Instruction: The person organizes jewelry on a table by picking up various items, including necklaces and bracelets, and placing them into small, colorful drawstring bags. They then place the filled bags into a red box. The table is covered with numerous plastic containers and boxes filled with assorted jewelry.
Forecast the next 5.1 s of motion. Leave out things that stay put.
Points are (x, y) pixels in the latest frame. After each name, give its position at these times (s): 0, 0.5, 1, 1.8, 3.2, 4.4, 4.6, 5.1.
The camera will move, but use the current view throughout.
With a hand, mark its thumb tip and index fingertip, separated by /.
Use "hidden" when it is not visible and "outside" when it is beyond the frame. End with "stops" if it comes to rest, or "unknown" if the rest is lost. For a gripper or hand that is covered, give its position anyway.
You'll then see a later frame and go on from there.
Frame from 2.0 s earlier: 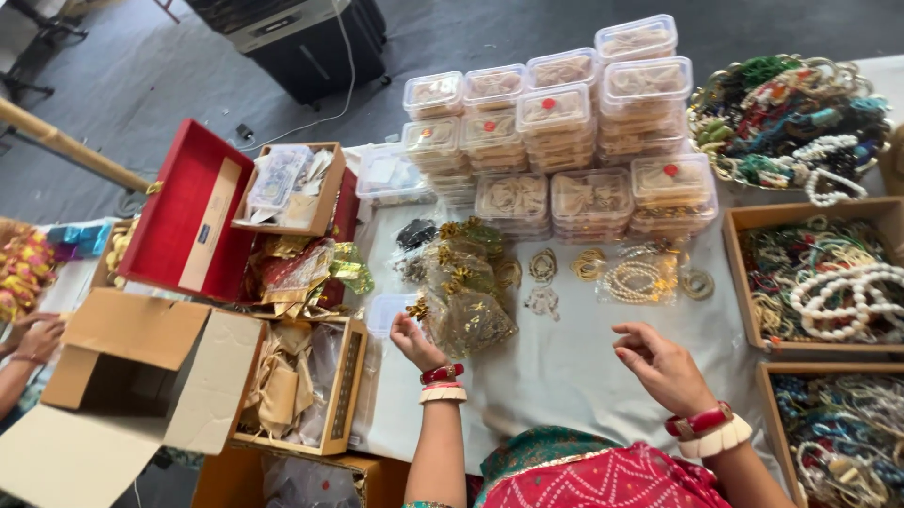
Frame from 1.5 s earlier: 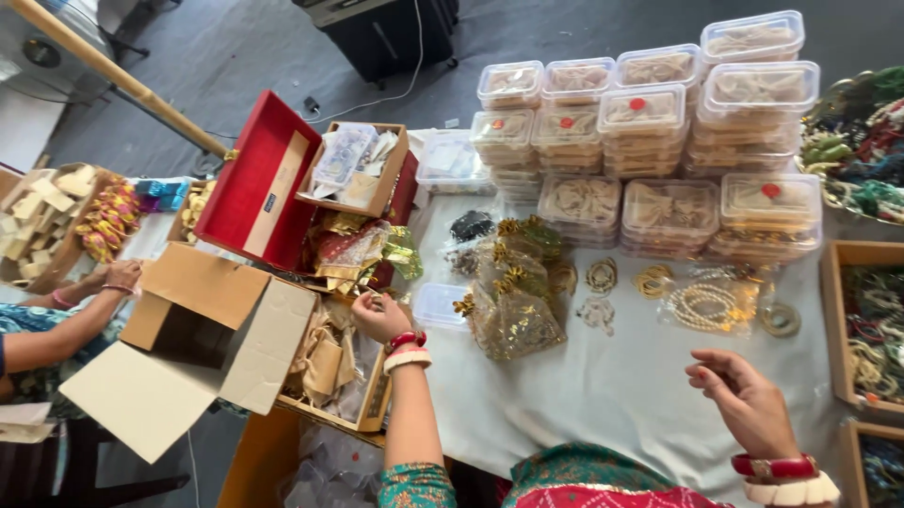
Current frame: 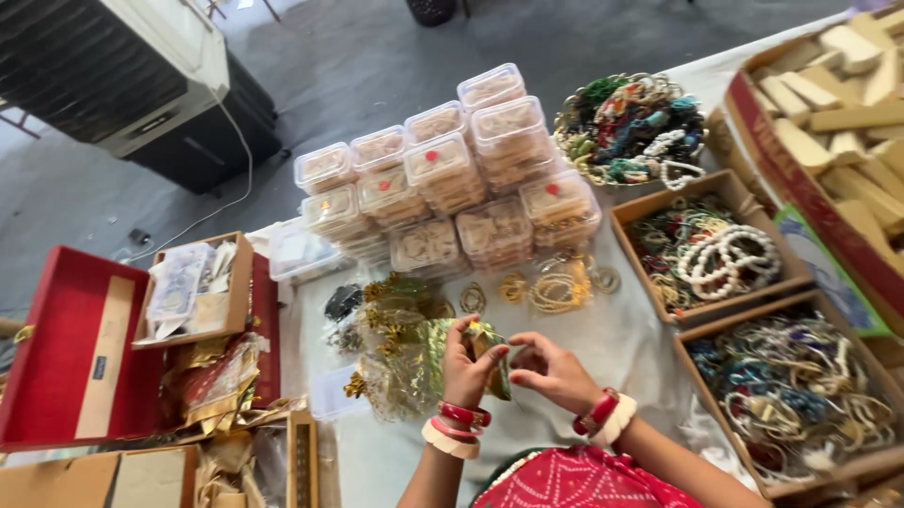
green drawstring pouch with gold trim: (455, 350) (524, 406) (516, 403) (509, 390) (490, 376) (515, 342) (522, 338) (503, 355)
clear packet with white pearl necklace: (558, 289) (558, 289) (548, 291) (561, 322) hidden hidden hidden hidden
left hand: (505, 346)/(478, 317) (516, 385)/(512, 377) (500, 374)/(488, 378) (494, 372)/(506, 351) (541, 398)/(557, 372) (528, 368)/(510, 343) (524, 364)/(519, 346) (476, 361)/(497, 345)
right hand: (516, 373)/(511, 348) (545, 362)/(539, 360) (554, 305)/(540, 277) (567, 323)/(571, 297) (529, 389)/(524, 384) (561, 350)/(530, 341) (558, 370)/(540, 361) (538, 367)/(526, 341)

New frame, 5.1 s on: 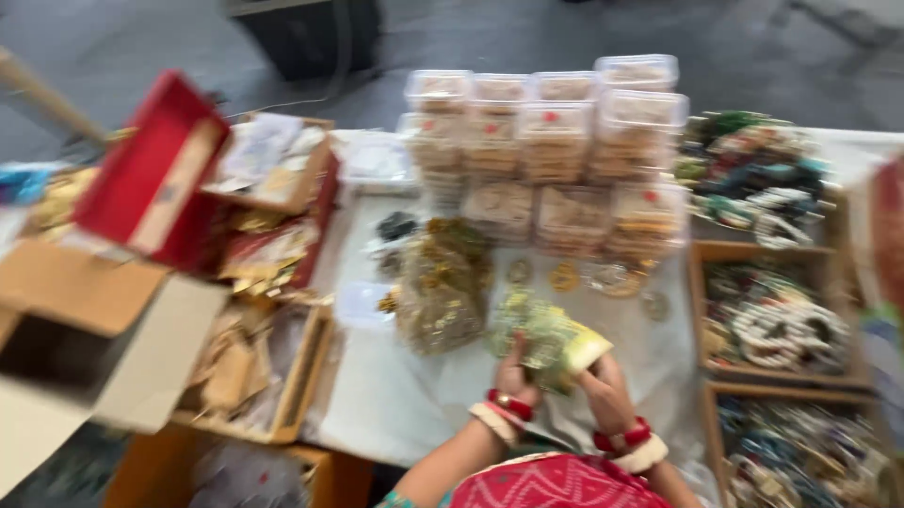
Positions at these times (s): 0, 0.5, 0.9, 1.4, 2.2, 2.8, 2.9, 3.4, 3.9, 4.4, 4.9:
green drawstring pouch with gold trim: (544, 339) (555, 343) (587, 365) (574, 357) (557, 357) (541, 373) (543, 376) (547, 360) (561, 339) (505, 320) (483, 324)
left hand: (516, 332)/(540, 327) (541, 356)/(560, 343) (566, 361)/(569, 314) (573, 336)/(586, 346) (518, 304)/(535, 311) (505, 312)/(519, 321) (510, 319)/(524, 328) (487, 312)/(500, 319) (552, 357)/(541, 293) (497, 320)/(494, 313) (462, 309)/(437, 296)
right hand: (575, 363)/(572, 336) (601, 352)/(591, 339) (605, 362)/(597, 352) (587, 369)/(583, 361) (558, 380)/(576, 345) (577, 366)/(570, 350) (582, 367)/(577, 350) (636, 345)/(619, 345) (607, 355)/(595, 358) (629, 353)/(634, 337) (619, 359)/(624, 341)

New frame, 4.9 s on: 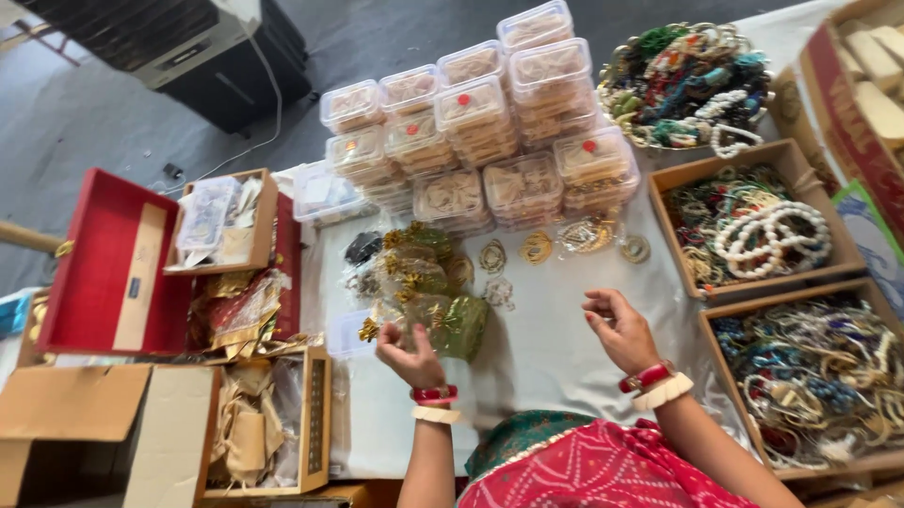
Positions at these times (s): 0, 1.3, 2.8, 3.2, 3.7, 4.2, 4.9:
red drawstring pouch with gold trim: (240, 310) (240, 310) (491, 341) (487, 348) (485, 377) (494, 353) (479, 357)
clear packet with gold and white beads: (586, 236) (586, 236) (586, 236) (586, 236) (586, 236) (586, 236) (571, 254)
left hand: (426, 323)/(398, 319) (251, 307)/(240, 306) (473, 368)/(474, 355) (493, 359)/(493, 356) (485, 351)/(472, 354) (482, 331)/(464, 339) (450, 321)/(459, 302)
right hand: (588, 315)/(587, 296) (593, 307)/(593, 292) (521, 358)/(513, 342) (476, 382)/(482, 355) (479, 357)/(476, 343) (570, 270)/(587, 254) (578, 276)/(605, 246)

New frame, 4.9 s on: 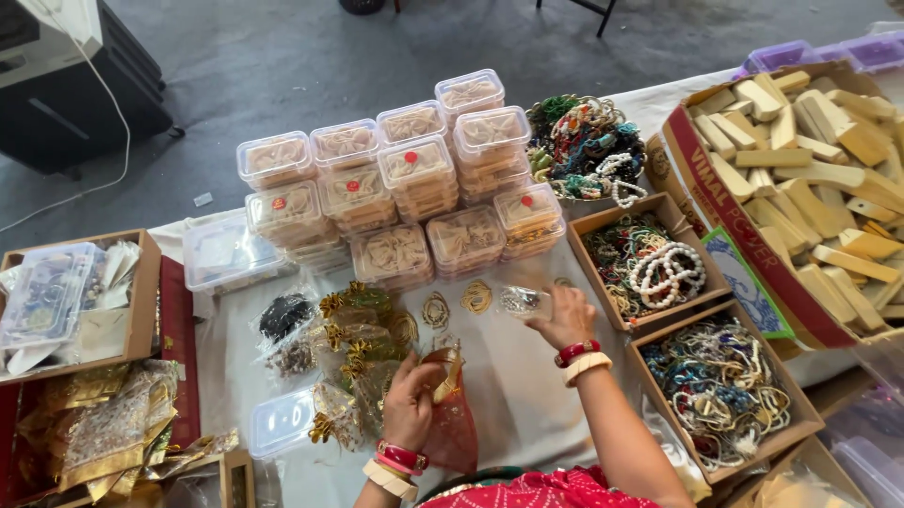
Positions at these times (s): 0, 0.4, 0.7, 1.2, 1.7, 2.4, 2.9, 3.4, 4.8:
red drawstring pouch with gold trim: (451, 421) (470, 436) (471, 447) (492, 452) (492, 444) (476, 414) (494, 417) (483, 457) (508, 423)
clear packet with gold and white beads: (521, 301) (507, 307) (524, 328) (502, 401) (498, 428) hidden hidden hidden hidden
left hand: (422, 388)/(431, 366) (452, 405)/(454, 382) (461, 431)/(459, 390) (483, 430)/(473, 390) (478, 434)/(486, 388) (519, 464)/(529, 420) (495, 410)/(476, 368) (425, 412)/(502, 389) (488, 401)/(489, 384)
right hand: (531, 322)/(551, 291) (519, 322)/(530, 297) (530, 334)/(534, 327) (509, 400)/(518, 379) (491, 440)/(501, 416) (522, 405)/(514, 395) (517, 415)/(516, 389) (561, 404)/(547, 394) (549, 376)/(559, 370)

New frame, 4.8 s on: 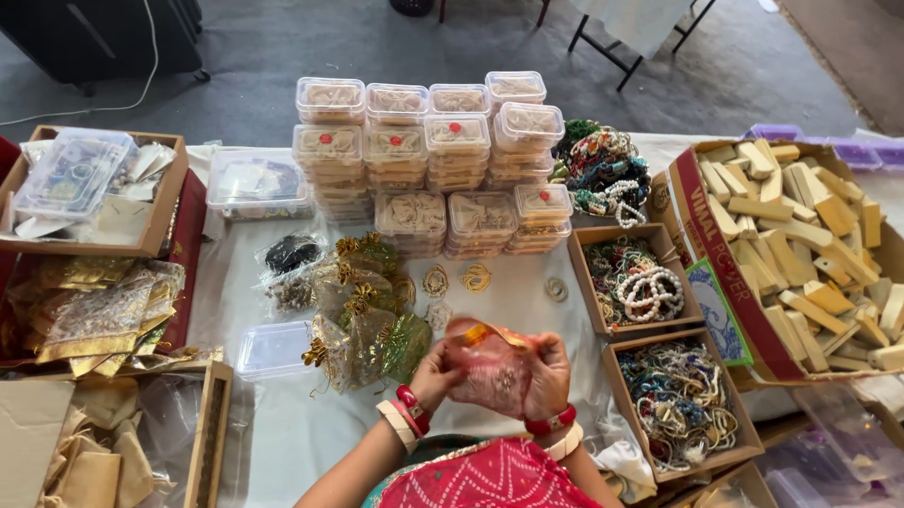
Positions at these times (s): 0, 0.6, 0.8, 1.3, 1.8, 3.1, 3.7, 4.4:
red drawstring pouch with gold trim: (490, 371) (493, 362) (493, 357) (493, 358) (486, 356) (431, 354) (187, 295) (191, 270)
left hand: (464, 362)/(467, 348) (456, 357)/(462, 341) (457, 354)/(464, 341) (461, 361)/(468, 350) (424, 342)/(407, 344) (430, 379)/(425, 350) (193, 309)/(177, 303) (180, 285)/(169, 280)
right hand: (531, 343)/(541, 340) (534, 347)/(536, 340) (544, 345)/(547, 341) (527, 327)/(525, 313) (576, 321)/(572, 327) (457, 360)/(448, 341) (460, 340)/(456, 316) (464, 331)/(462, 311)

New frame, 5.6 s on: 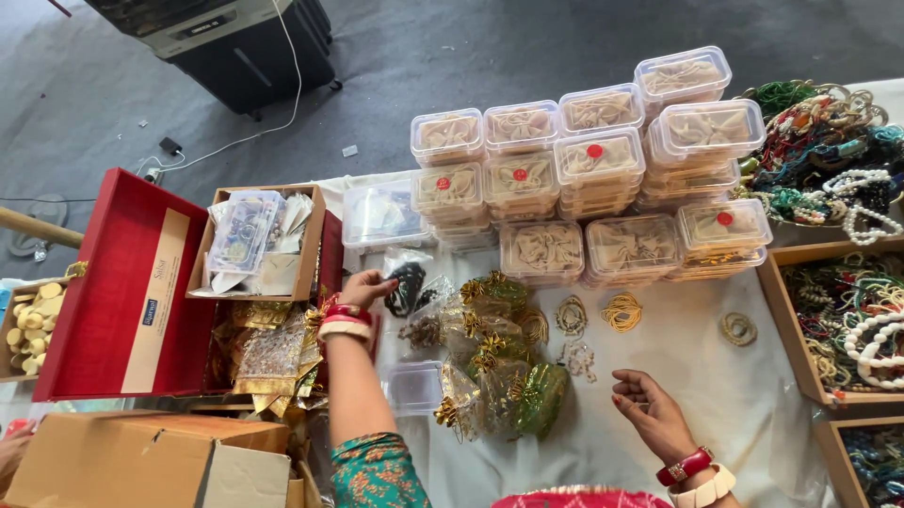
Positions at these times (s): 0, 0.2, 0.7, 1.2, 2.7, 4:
clear packet of black beads: (405, 286) (428, 322) (424, 314) (396, 310) (698, 399) (696, 389)
clear packet of brown beads: (421, 332) (421, 337) (421, 349) (379, 301) (735, 374) (757, 370)
left hand: (396, 284)/(391, 286) (420, 323)/(415, 310) (430, 339)/(408, 314) (395, 316)/(375, 284) (495, 310)/(479, 280) (725, 285)/(692, 276)
right hand: (618, 399)/(616, 377) (617, 401)/(615, 381) (613, 407)/(612, 387) (616, 423)/(613, 398) (707, 388)/(760, 379) (713, 377)/(764, 368)

